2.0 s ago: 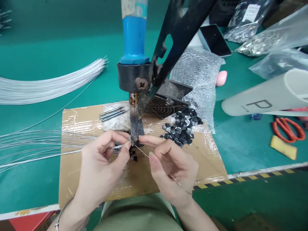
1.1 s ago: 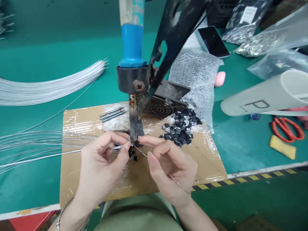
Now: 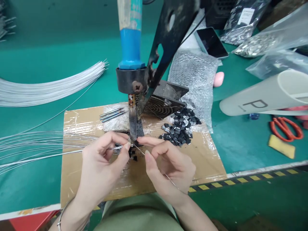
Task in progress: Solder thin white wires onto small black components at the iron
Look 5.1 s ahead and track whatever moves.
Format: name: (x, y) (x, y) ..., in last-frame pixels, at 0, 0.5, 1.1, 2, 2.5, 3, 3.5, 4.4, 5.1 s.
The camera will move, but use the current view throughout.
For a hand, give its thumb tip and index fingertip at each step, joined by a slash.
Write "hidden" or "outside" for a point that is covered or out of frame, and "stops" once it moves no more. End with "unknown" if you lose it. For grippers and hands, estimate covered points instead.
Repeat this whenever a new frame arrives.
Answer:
thin silver solder wire: (159, 167) (159, 167) (159, 169) (159, 175) (159, 175) (159, 178) (158, 178) (183, 162) (188, 160)
pair of thin white wires: (63, 153) (62, 154) (62, 154) (63, 153) (63, 153) (62, 153) (62, 153) (44, 160) hidden
small black component: (132, 145) (132, 145) (132, 145) (132, 146) (132, 146) (132, 146) (132, 146) (122, 148) hidden
left hand: (130, 145)/(130, 149) (131, 145)/(130, 149) (130, 146)/(131, 150) (131, 146)/(132, 150) (131, 146)/(131, 150) (130, 147)/(131, 151) (130, 146)/(132, 150) (114, 148)/(119, 148) (73, 96)/(75, 102)
right hand: (144, 156)/(148, 164) (145, 155)/(148, 163) (143, 156)/(146, 164) (143, 156)/(146, 165) (143, 155)/(145, 164) (142, 154)/(144, 164) (141, 154)/(143, 164) (169, 139)/(170, 146) (176, 138)/(177, 146)

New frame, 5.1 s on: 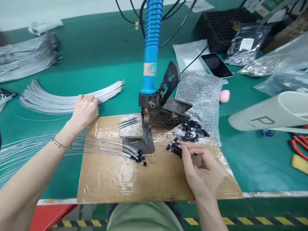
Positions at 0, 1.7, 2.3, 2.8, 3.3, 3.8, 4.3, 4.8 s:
thin silver solder wire: (196, 169) hidden (166, 192) (166, 188) (165, 189) (173, 168) (168, 171) (168, 170)
pair of thin white wires: hidden (59, 139) (80, 153) (78, 155) (81, 152) (88, 155) (90, 153) (90, 153)
left hand: (97, 106)/(98, 110) (76, 151)/(75, 155) (101, 171)/(101, 180) (101, 172)/(101, 182) (118, 177)/(125, 162) (138, 164)/(137, 171) stops
right hand: (184, 147)/(185, 155) (181, 169)/(175, 178) (146, 182)/(147, 193) (143, 180)/(149, 191) (145, 179)/(148, 191) (176, 158)/(156, 163) (150, 162)/(143, 163) (147, 164)/(145, 166)

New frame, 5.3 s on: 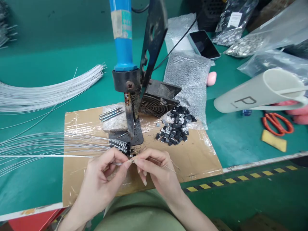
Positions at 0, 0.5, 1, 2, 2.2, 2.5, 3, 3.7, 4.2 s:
thin silver solder wire: (157, 162) (157, 162) (157, 162) (156, 163) (156, 163) (156, 162) (156, 160) (171, 160) (185, 163)
pair of thin white wires: (64, 156) (63, 156) (63, 156) (62, 161) (62, 161) (62, 159) (62, 157) (63, 163) (63, 161)
left hand: (129, 161)/(129, 169) (129, 159)/(127, 167) (126, 158)/(127, 164) (126, 156)/(127, 159) (126, 157)/(128, 160) (126, 158)/(129, 161) (125, 157)/(128, 160) (125, 155)/(126, 155) (125, 154)/(126, 156)
right hand: (136, 160)/(136, 165) (136, 158)/(134, 164) (136, 156)/(135, 164) (133, 155)/(130, 156) (134, 156)/(131, 157) (135, 156)/(134, 161) (135, 156)/(132, 158) (150, 147)/(144, 144) (161, 139)/(161, 141)

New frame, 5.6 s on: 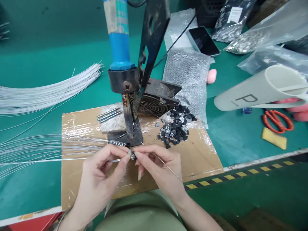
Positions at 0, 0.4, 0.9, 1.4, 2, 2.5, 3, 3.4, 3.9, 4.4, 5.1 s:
thin silver solder wire: (162, 162) (163, 164) (159, 170) (158, 163) (158, 163) (158, 163) (157, 164) stops
pair of thin white wires: (64, 159) (63, 158) (63, 153) (63, 149) (62, 148) (61, 149) (60, 148) stops
small black component: (133, 155) (132, 154) (130, 148) (129, 142) stops
left hand: (130, 156)/(131, 162) (129, 155)/(131, 159) (128, 148)/(128, 152) (127, 143)/(126, 147) (126, 143)/(127, 146) (126, 143)/(126, 147) stops
right hand: (134, 152)/(133, 153) (158, 152)/(142, 139) (147, 158)/(151, 166) (143, 154)/(151, 162) (143, 154)/(150, 163) (142, 154)/(149, 161) (142, 154)/(147, 162) (142, 154)/(147, 162) (142, 154)/(147, 163) (142, 155)/(147, 163) (141, 153)/(145, 161)

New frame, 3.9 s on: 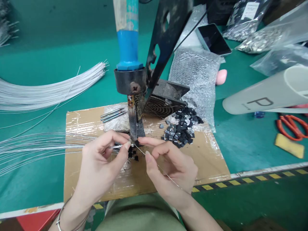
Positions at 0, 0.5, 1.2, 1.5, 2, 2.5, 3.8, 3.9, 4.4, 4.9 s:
thin silver solder wire: (161, 169) (161, 169) (161, 170) (160, 170) (160, 171) (160, 171) (161, 175) (161, 175) (160, 175) (180, 168)
pair of thin white wires: (64, 147) (64, 147) (62, 146) (62, 146) (63, 146) (61, 147) (62, 146) (62, 146) (62, 146) (58, 150)
small black component: (132, 145) (132, 145) (133, 145) (132, 146) (133, 146) (133, 146) (133, 146) (133, 146) (133, 146) (128, 150)
left hand: (130, 144)/(129, 149) (129, 145)/(129, 149) (130, 145)/(130, 150) (130, 145)/(130, 150) (130, 146)/(131, 149) (130, 146)/(130, 150) (130, 146)/(130, 151) (131, 146)/(131, 151) (130, 146)/(130, 151) (124, 149)/(126, 154)
right hand: (145, 156)/(151, 166) (145, 157)/(151, 166) (145, 155)/(149, 164) (144, 156)/(148, 164) (145, 155)/(149, 165) (144, 155)/(147, 163) (144, 155)/(145, 163) (144, 154)/(145, 162) (144, 155)/(145, 163) (163, 141)/(163, 148)

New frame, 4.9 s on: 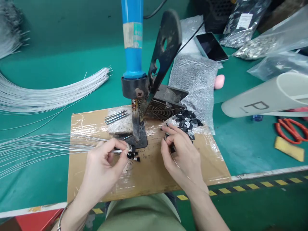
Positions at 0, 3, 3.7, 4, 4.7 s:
thin silver solder wire: (180, 169) (163, 191) (168, 180) (172, 164) (165, 174)
pair of thin white wires: hidden (51, 198) (69, 166) (72, 163) (72, 165)
left hand: (126, 150)/(128, 154) (74, 187)/(75, 197) (137, 172)/(135, 181) (135, 165)/(133, 177) (134, 163)/(134, 169)
right hand: (164, 143)/(164, 149) (136, 185)/(143, 193) (155, 167)/(146, 175) (180, 149)/(153, 160) (142, 165)/(137, 164)

